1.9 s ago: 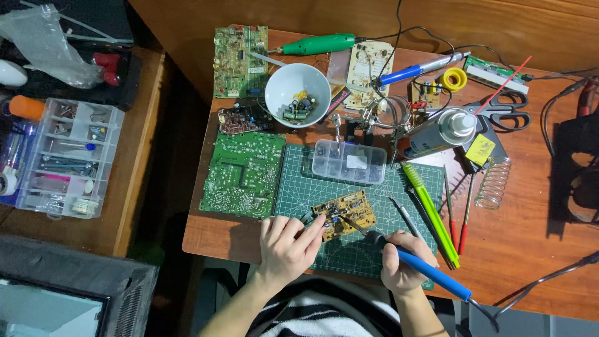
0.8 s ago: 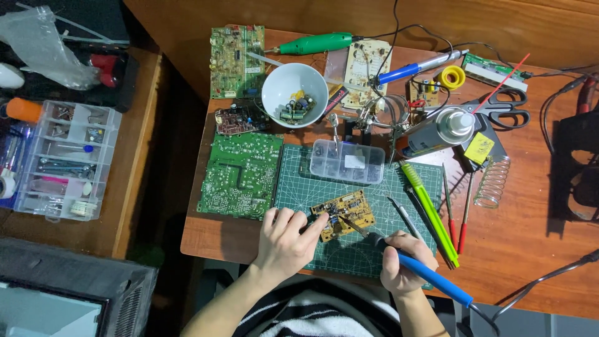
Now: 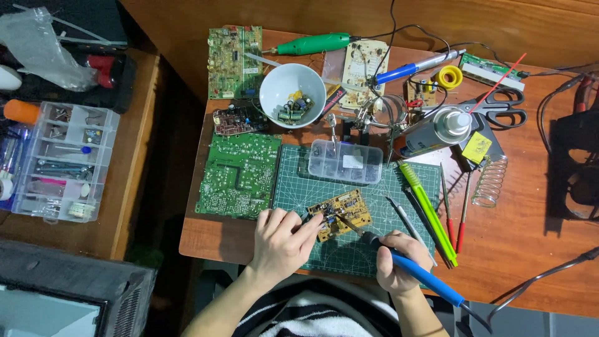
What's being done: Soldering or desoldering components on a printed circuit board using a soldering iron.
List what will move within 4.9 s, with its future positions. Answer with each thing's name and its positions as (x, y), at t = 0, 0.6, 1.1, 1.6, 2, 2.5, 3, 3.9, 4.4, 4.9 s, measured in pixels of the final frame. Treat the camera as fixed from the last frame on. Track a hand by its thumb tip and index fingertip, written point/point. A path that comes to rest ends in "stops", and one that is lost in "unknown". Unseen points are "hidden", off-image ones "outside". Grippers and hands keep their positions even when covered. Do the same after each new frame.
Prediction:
black curved tweezers: (302, 221) hidden hidden (305, 210) (312, 205) (316, 206) stops
left hand: (317, 223)/(321, 216) (317, 222)/(319, 217) (311, 223)/(313, 213) (301, 218)/(317, 210) (337, 236)/(326, 203) (334, 234)/(329, 204) stops

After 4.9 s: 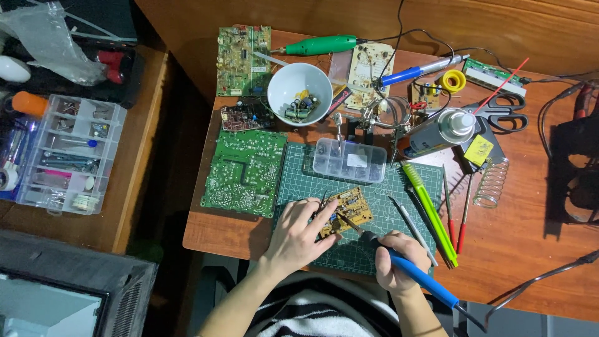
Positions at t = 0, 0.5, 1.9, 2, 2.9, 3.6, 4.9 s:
blue-handled soldering iron: (398, 259) (395, 263) (392, 263) (391, 264) (401, 265) (408, 264) (411, 269)
left hand: (338, 234)/(335, 201) (340, 233)/(335, 200) (337, 233)/(335, 201) (338, 233)/(335, 201) (338, 235)/(335, 203) (336, 232)/(335, 204) (329, 246)/(334, 204)
right hand: (382, 249)/(381, 242) (378, 253)/(378, 243) (376, 253)/(377, 246) (375, 252)/(376, 246) (387, 257)/(389, 248) (394, 253)/(394, 244) (404, 262)/(401, 248)

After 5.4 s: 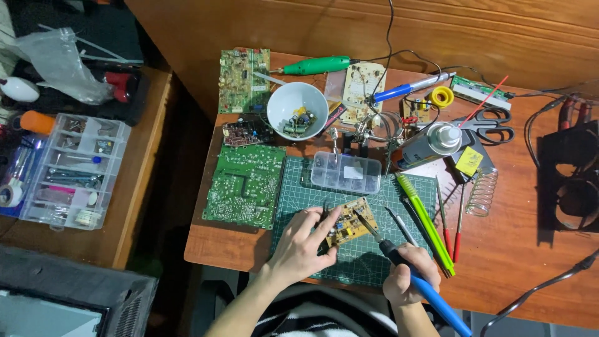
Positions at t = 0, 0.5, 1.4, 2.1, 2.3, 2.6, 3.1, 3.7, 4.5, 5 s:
black curved tweezers: (324, 213) (322, 215) (325, 218) (324, 219) (323, 220) (318, 217) (308, 221) (306, 226) (315, 218) (315, 220)
left hand: (335, 243)/(338, 209) (334, 240)/(335, 211) (333, 240)/(338, 214) (335, 239)/(338, 215) (336, 237)/(339, 216) (338, 238)/(334, 211) (334, 237)/(328, 219) (332, 230)/(330, 221) (341, 242)/(331, 213) (339, 240)/(330, 216)
right hand: (405, 267)/(402, 251) (396, 262)/(393, 250) stops

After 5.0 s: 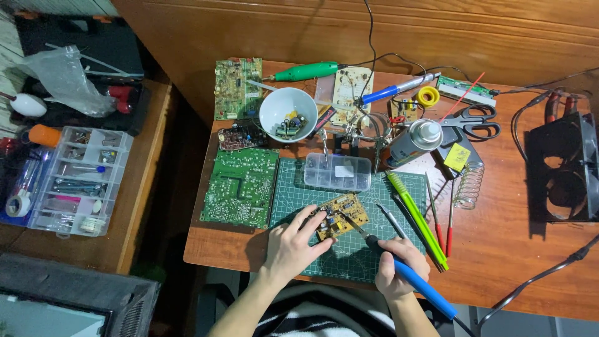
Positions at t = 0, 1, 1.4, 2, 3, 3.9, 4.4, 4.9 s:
blue-handled soldering iron: (397, 264) (398, 265) (396, 267) (393, 270) (394, 269) (397, 270) (400, 274) (427, 259)
left hand: (332, 237)/(322, 214) (332, 237)/(324, 221) (333, 236)/(324, 224) (331, 235)/(322, 226) (334, 238)/(320, 226) (335, 238)/(319, 225) (334, 240)/(321, 227) (340, 260)/(333, 225)
right hand: (387, 252)/(381, 242) (388, 253)/(384, 243) (383, 252)/(381, 244) (383, 251)/(378, 251) (381, 249)/(377, 256) (386, 251)/(382, 254) (391, 255)/(385, 254) (413, 252)/(424, 239)

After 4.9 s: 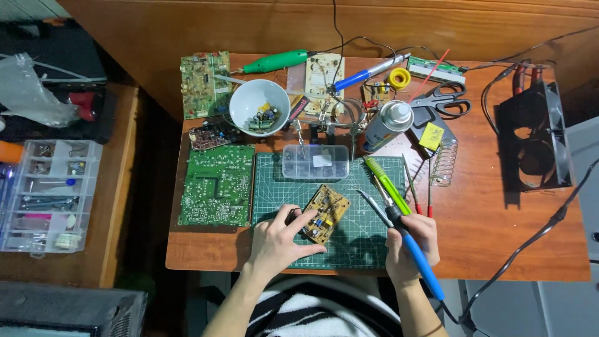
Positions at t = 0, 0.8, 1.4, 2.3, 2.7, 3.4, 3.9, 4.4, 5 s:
blue-handled soldering iron: (407, 239) (413, 256) (392, 246) (381, 253) (381, 254) (374, 253) (375, 257) stops
right hand: (393, 233)/(404, 220) (405, 241)/(404, 243) (382, 236)/(381, 235) (369, 239)/(369, 241) (370, 240)/(370, 243) (361, 240)/(363, 240) (361, 243)/(363, 244) (362, 243)/(362, 244) (365, 244)/(366, 249)

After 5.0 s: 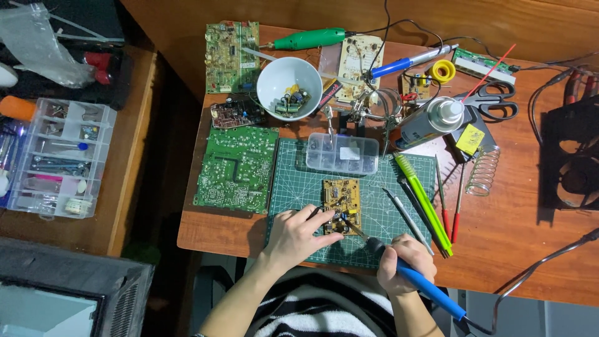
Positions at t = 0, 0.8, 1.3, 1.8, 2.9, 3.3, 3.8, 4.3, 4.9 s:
left hand: (343, 237)/(333, 213) (342, 238)/(333, 213) (342, 237)/(333, 213) (341, 236)/(333, 212) (341, 236)/(333, 213) (345, 242)/(335, 215) (343, 240)/(336, 198) stops

